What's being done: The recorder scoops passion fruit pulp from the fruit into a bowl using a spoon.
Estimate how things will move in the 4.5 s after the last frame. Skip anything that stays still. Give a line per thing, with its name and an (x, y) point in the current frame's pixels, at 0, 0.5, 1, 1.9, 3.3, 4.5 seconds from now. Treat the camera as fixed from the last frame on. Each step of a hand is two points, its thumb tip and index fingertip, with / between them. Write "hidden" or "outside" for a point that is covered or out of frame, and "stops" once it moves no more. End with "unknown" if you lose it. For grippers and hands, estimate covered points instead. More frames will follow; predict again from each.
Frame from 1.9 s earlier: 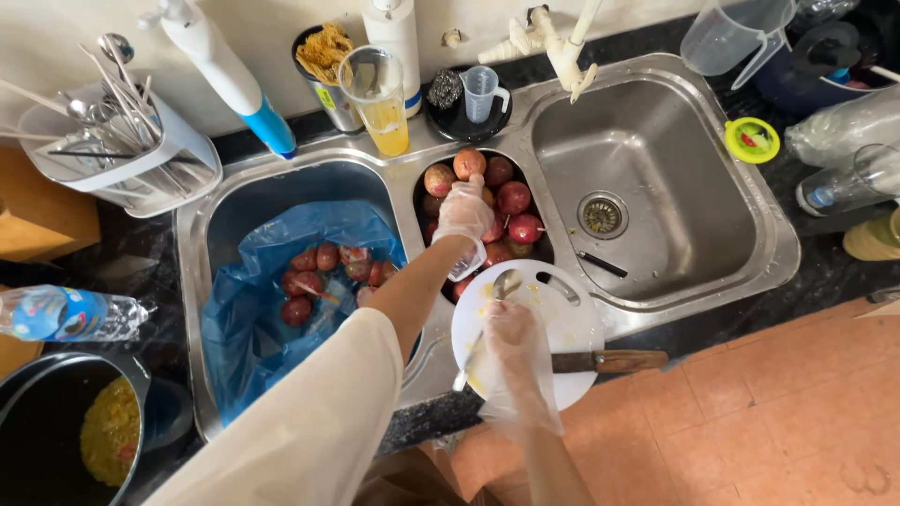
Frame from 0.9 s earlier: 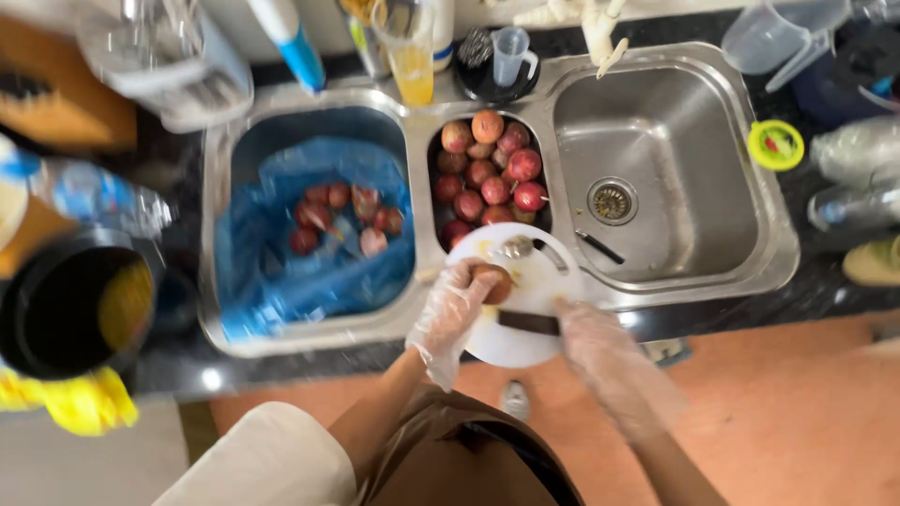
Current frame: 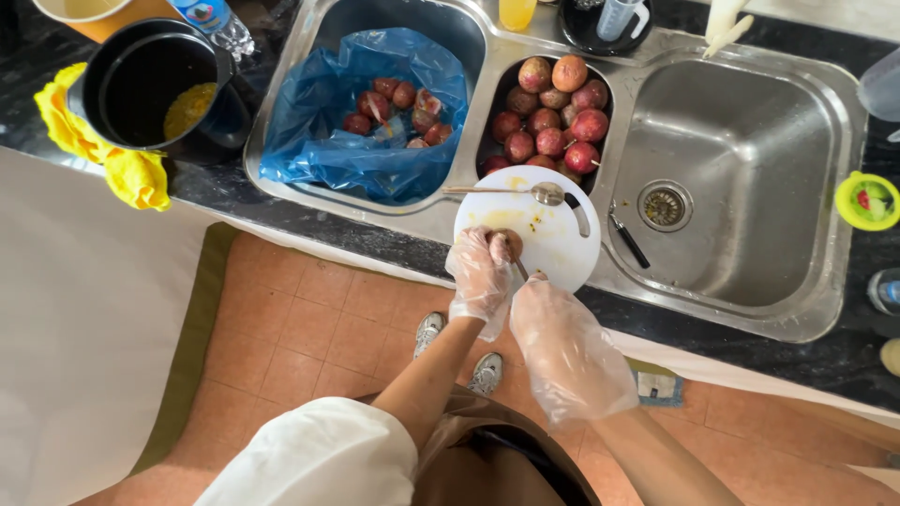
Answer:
wooden-handled knife: (523, 273) (508, 246) (505, 255) (516, 222) (576, 266) (525, 257)
brownish passion fruit: (506, 245) (502, 232) (497, 224) (519, 220) (546, 208) (546, 208)
left hand: (501, 239)/(492, 231) (491, 232)/(492, 232) (492, 228)/(487, 233) (514, 214)/(499, 225) (528, 150)/(533, 142) (499, 245)/(496, 225)
right hand: (538, 309)/(531, 296) (509, 260)/(510, 255) (498, 260)/(504, 261) (517, 258)/(508, 253) (560, 268)/(553, 281) (517, 282)/(531, 276)

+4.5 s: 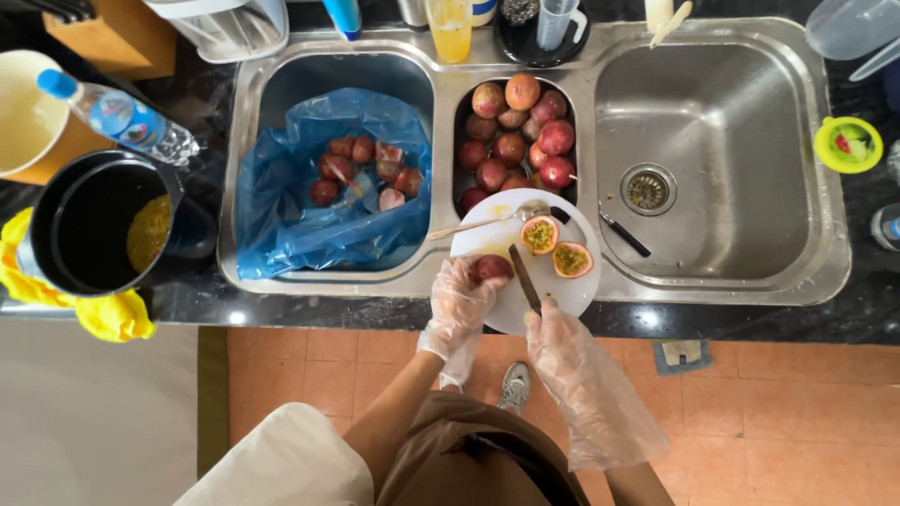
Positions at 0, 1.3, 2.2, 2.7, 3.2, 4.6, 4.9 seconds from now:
wooden-handled knife: (532, 291) (492, 269) (516, 307) (533, 306) (585, 309) (577, 305) (568, 308)
dark red passion fruit: (491, 270) (487, 269) (488, 273) (475, 261) stops
left hand: (501, 281)/(492, 261) (482, 264)/(481, 262) (480, 259)/(477, 252) (467, 252)/(468, 241) (455, 232)/(445, 222) (545, 296)/(525, 260) (541, 281)/(533, 264)
right hand: (530, 319)/(542, 307) (516, 318)/(516, 323) (519, 321)/(523, 343) (532, 325)/(530, 350) (580, 312)/(573, 338) (580, 332)/(583, 325) (598, 352)/(586, 330)

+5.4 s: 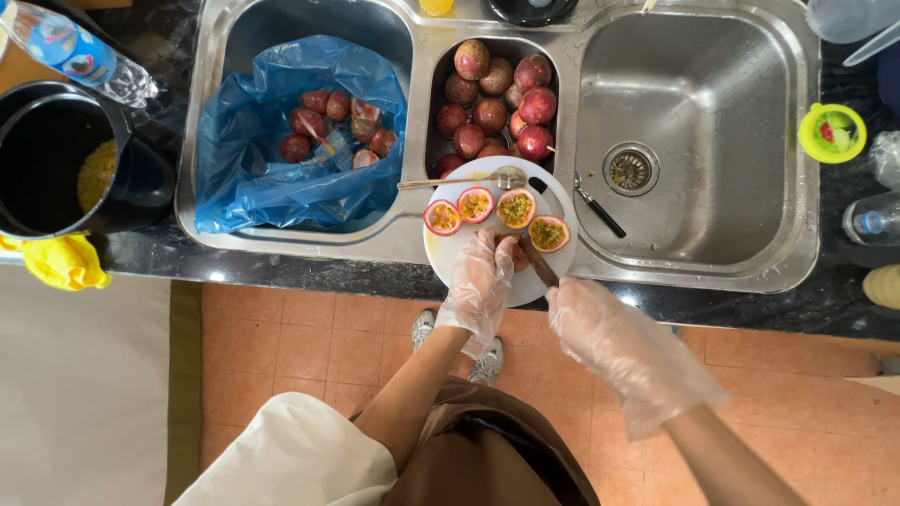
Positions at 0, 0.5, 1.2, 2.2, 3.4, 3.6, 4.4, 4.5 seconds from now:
wooden-handled knife: (543, 271) (543, 290) (520, 297) (532, 283) (522, 258) (519, 255) (511, 306) (532, 314)
reddish-brown passion fruit: (513, 253) (506, 256) (509, 251) (500, 254) (500, 251) (504, 251) (502, 259) (494, 258)
left hand: (508, 241)/(506, 237) (496, 247)/(494, 240) (476, 261)/(483, 239) (510, 258)/(493, 231) (497, 249)/(497, 240) (503, 247)/(502, 240) (494, 251)/(491, 242) (486, 253)/(486, 236)
right hand: (551, 302)/(561, 319) (543, 296)/(549, 323) (520, 322)/(524, 346) (579, 309)/(544, 303) (532, 279)/(526, 302) (523, 281)/(518, 298) (509, 355)/(517, 336) (545, 351)/(551, 341)

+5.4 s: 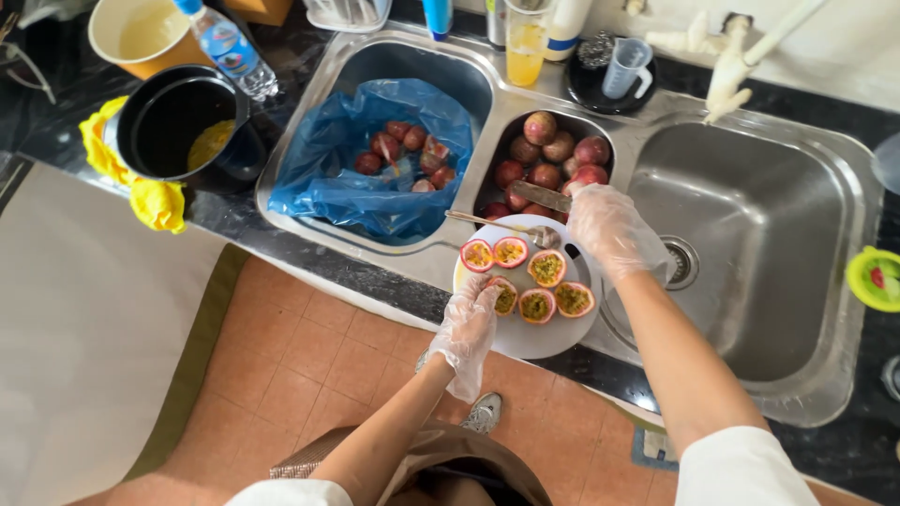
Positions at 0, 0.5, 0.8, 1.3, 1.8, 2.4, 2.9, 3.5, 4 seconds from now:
long metal spoon: (505, 226) (505, 226) (505, 226) (459, 209) (399, 79) (168, 105) (188, 94) (149, 108) (143, 106)
reddish-brown passion fruit: (499, 295) (498, 296) (459, 281) (349, 205) (156, 79) (147, 91) (141, 81) (159, 92) (166, 96)
passion fruit half: (536, 305) (540, 301) (519, 297) (519, 297) hidden hidden hidden hidden hidden
left hand: (493, 288)/(499, 281) (490, 281)/(504, 279) (444, 265)/(463, 265) (317, 182)/(346, 178) (123, 57)/(160, 50) (128, 64)/(152, 65) (133, 48)/(158, 56) (153, 57)/(182, 65) (157, 67)/(189, 74)
right hand: (577, 205)/(573, 195) (533, 308)/(526, 282) (511, 279)/(510, 261) (492, 160)/(505, 155) (380, 54)/(385, 67) (151, 112)/(122, 95) (159, 92)/(157, 72) (92, 119)/(95, 106) (31, 136)/(126, 121)

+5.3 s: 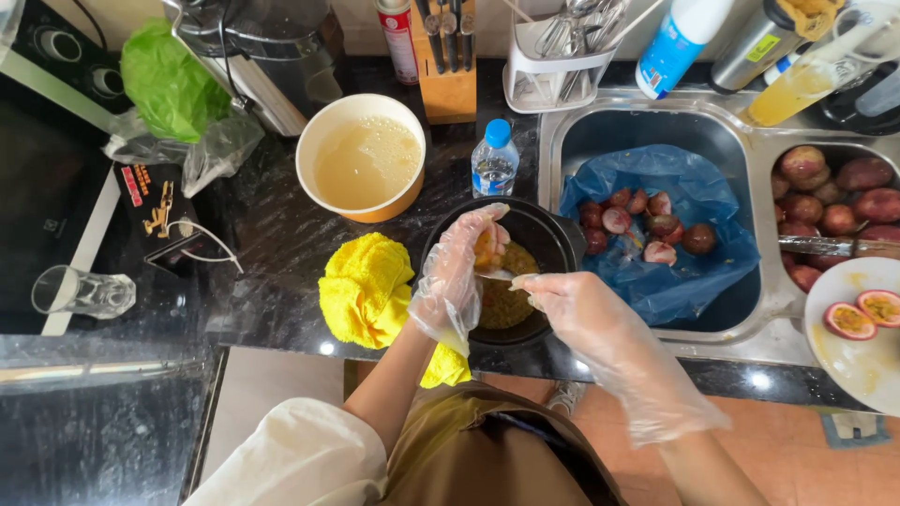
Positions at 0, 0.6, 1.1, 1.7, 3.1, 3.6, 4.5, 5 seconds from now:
long metal spoon: (512, 278) (514, 258) (511, 257) (499, 263) (513, 270) (511, 273) (499, 264) (504, 275)
reddish-brown passion fruit: (488, 247) (500, 236) (499, 232) (491, 236) (496, 237) (493, 231) (480, 233) (481, 235)
left hand: (479, 216)/(503, 216) (492, 210)/(518, 216) (489, 206)/(517, 203) (479, 201)/(504, 200) (490, 208)/(506, 226) (493, 197)/(512, 195) (478, 193)/(501, 196) (486, 212)/(503, 201)
right hand: (534, 293)/(519, 285) (528, 280)/(519, 268) (528, 280)/(517, 266) (521, 294)/(516, 287) (535, 290)/(521, 287) (534, 294)/(528, 292) (519, 285)/(508, 274) (526, 304)/(514, 288)

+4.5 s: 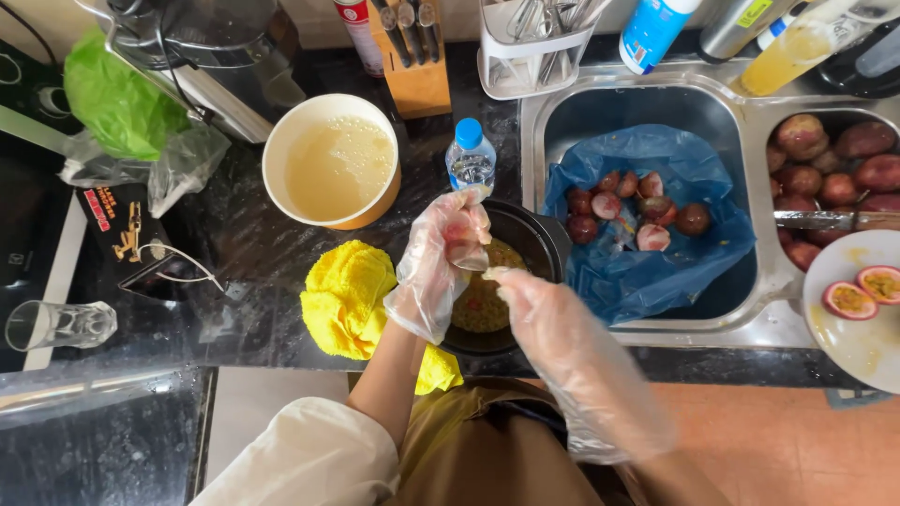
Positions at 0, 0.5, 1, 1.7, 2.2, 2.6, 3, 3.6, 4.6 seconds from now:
long metal spoon: (484, 268) (489, 280) (480, 284) (508, 265) (579, 276) (747, 260) outside (882, 279) (631, 236)
dark red passion fruit: (849, 301) (849, 301) (849, 301) (849, 301) (849, 301) (849, 301) (861, 290) (831, 285) (577, 239)
reddish-brown passion fruit: (464, 233) (466, 235) (447, 230) (449, 231) (493, 237) (648, 159) (675, 207) (675, 207) hidden
left hand: (455, 197)/(480, 197) (466, 215)/(484, 201) (419, 197)/(453, 193) (417, 190)/(466, 195) (517, 241)/(500, 223) (672, 174)/(671, 141) (863, 314)/(843, 270) (838, 310)/(834, 279) (544, 208)/(563, 180)
right hand: (505, 290)/(494, 277) (513, 310)/(501, 292) (501, 311)/(494, 298) (523, 290)/(515, 274) (594, 304)/(582, 287) (755, 306)/(741, 282) outside (871, 306)/(874, 279) (664, 264)/(641, 239)

